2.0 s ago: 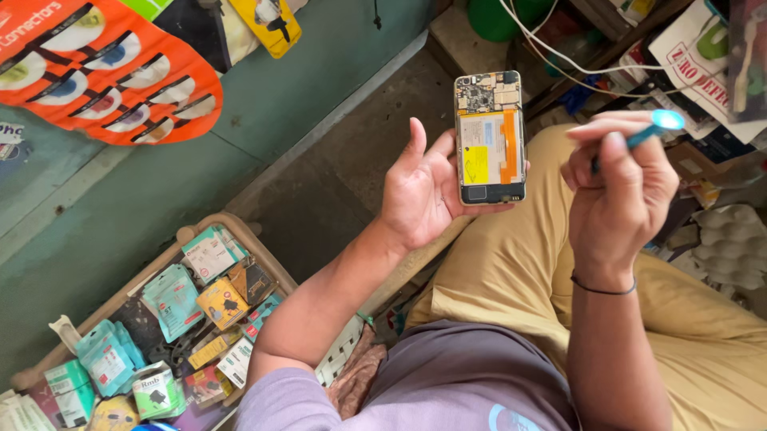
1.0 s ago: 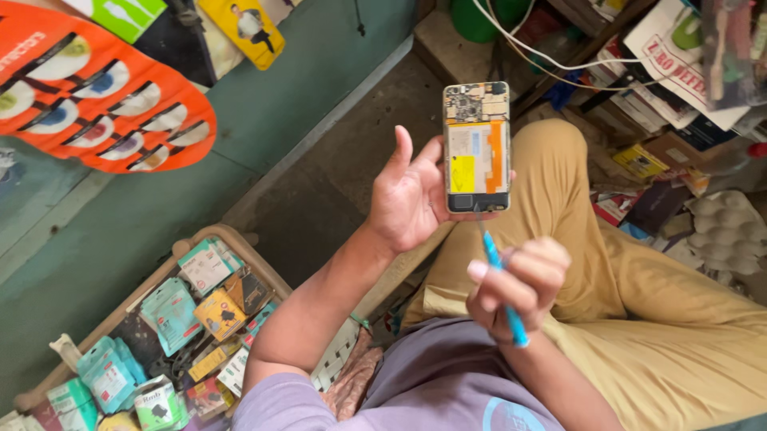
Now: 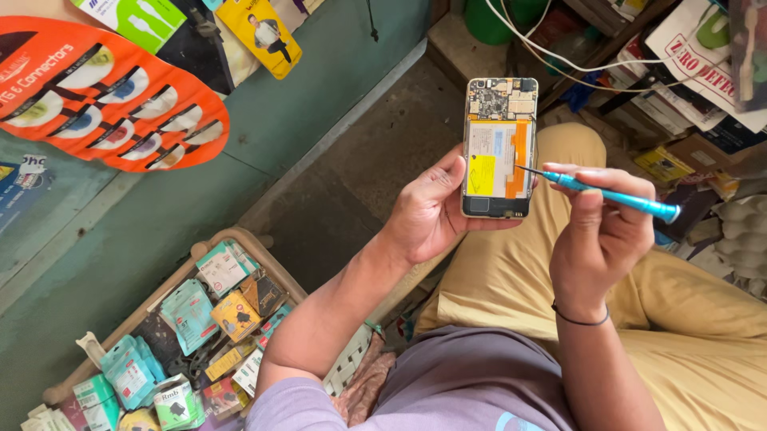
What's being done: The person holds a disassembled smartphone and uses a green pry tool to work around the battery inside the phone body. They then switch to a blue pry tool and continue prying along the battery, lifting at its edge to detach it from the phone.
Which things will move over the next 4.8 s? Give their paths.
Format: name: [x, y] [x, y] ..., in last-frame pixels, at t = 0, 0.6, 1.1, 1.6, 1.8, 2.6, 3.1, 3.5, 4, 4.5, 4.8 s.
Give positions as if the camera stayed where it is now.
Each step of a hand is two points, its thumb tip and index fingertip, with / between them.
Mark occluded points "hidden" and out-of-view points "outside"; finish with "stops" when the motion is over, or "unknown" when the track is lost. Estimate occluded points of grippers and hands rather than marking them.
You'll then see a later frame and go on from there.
opened smartphone: [500, 148] [491, 141] [491, 140] [488, 138] [488, 138] [488, 139] [488, 140] [493, 144] [491, 141] [482, 138] [483, 138]
blue screwdriver pry tool: [602, 193] [616, 213] [608, 213] [601, 195] [592, 190] [573, 185] [557, 182] [610, 127] [536, 114] [524, 70] [521, 62]
phone battery with yellow sticker: [496, 159] [488, 153] [488, 152] [486, 150] [486, 150] [487, 151] [487, 151] [492, 155] [490, 154] [482, 148] [482, 149]
left hand: [454, 155]/[501, 139] [446, 151]/[492, 137] [445, 149]/[491, 136] [444, 148]/[489, 136] [445, 146]/[490, 136] [449, 149]/[489, 137] [450, 152]/[489, 137] [453, 156]/[492, 139] [454, 154]/[488, 135] [449, 149]/[482, 131] [448, 151]/[480, 129]
right hand: [589, 187]/[588, 180] [601, 211]/[603, 202] [595, 206]/[597, 200] [601, 194]/[587, 191] [601, 188]/[583, 180] [583, 186]/[565, 177] [574, 179]/[552, 177] [582, 124]/[580, 122] [525, 118]/[526, 110] [505, 116]/[514, 91] [509, 113]/[516, 87]

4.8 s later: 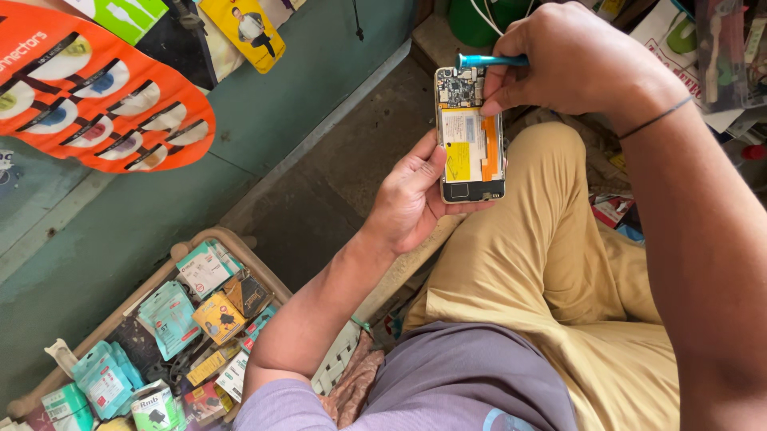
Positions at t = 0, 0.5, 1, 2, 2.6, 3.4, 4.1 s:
opened smartphone: [470, 134] [467, 126] [447, 118] [451, 119] stops
blue screwdriver pry tool: [506, 61] [543, 79] [491, 273] [558, 195] [556, 197] [556, 169] [540, 168]
phone battery with yellow sticker: [470, 145] [467, 138] [449, 131] [453, 134] stops
left hand: [436, 147]/[467, 125] [432, 141]/[464, 124] [465, 171]/[445, 110] [470, 183]/[451, 112] [470, 183]/[450, 112] [472, 182]/[454, 119] [473, 188]/[455, 127]
right hand: [495, 110]/[501, 85] [522, 108]/[547, 90] [475, 249]/[461, 233] [530, 181]/[540, 177] [527, 185]/[539, 180] [554, 164]/[546, 160] [548, 166]/[532, 160]

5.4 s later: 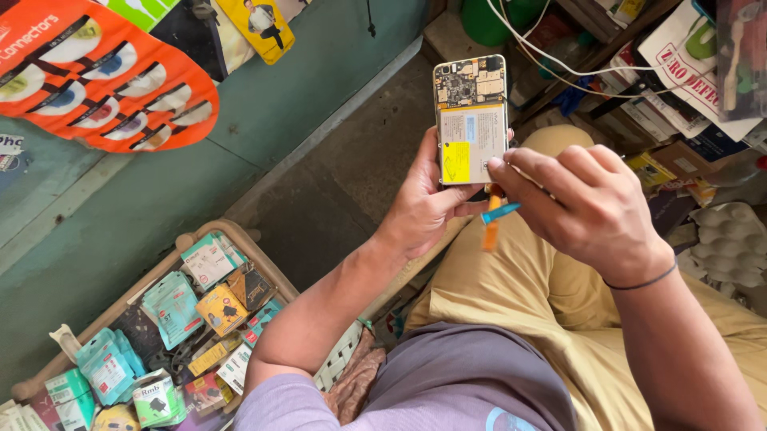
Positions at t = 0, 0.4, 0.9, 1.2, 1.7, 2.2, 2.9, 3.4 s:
opened smartphone: [472, 127] [477, 131] [481, 135] [481, 135] [484, 141] [486, 143] [488, 148] [482, 139]
blue screwdriver pry tool: [518, 206] [548, 211] [542, 218] [567, 192] [512, 111] [504, 113] [500, 89] [488, 158]
phone battery with yellow sticker: [472, 145] [480, 142] [482, 149] [483, 150] [486, 154] [487, 155] [489, 160] [482, 153]
left hand: [479, 179]/[474, 126] [482, 178]/[474, 134] [481, 185]/[475, 134] [484, 187]/[479, 132] [489, 190]/[481, 131] [488, 192]/[484, 138] [490, 195]/[487, 141] [479, 186]/[477, 136]
right hand: [518, 186]/[494, 159] [528, 172]/[517, 156] [532, 180]/[514, 168] [535, 165]/[522, 141] [505, 121]/[497, 103] [504, 122]/[488, 103] [498, 117]/[493, 99] [475, 209]/[478, 150]

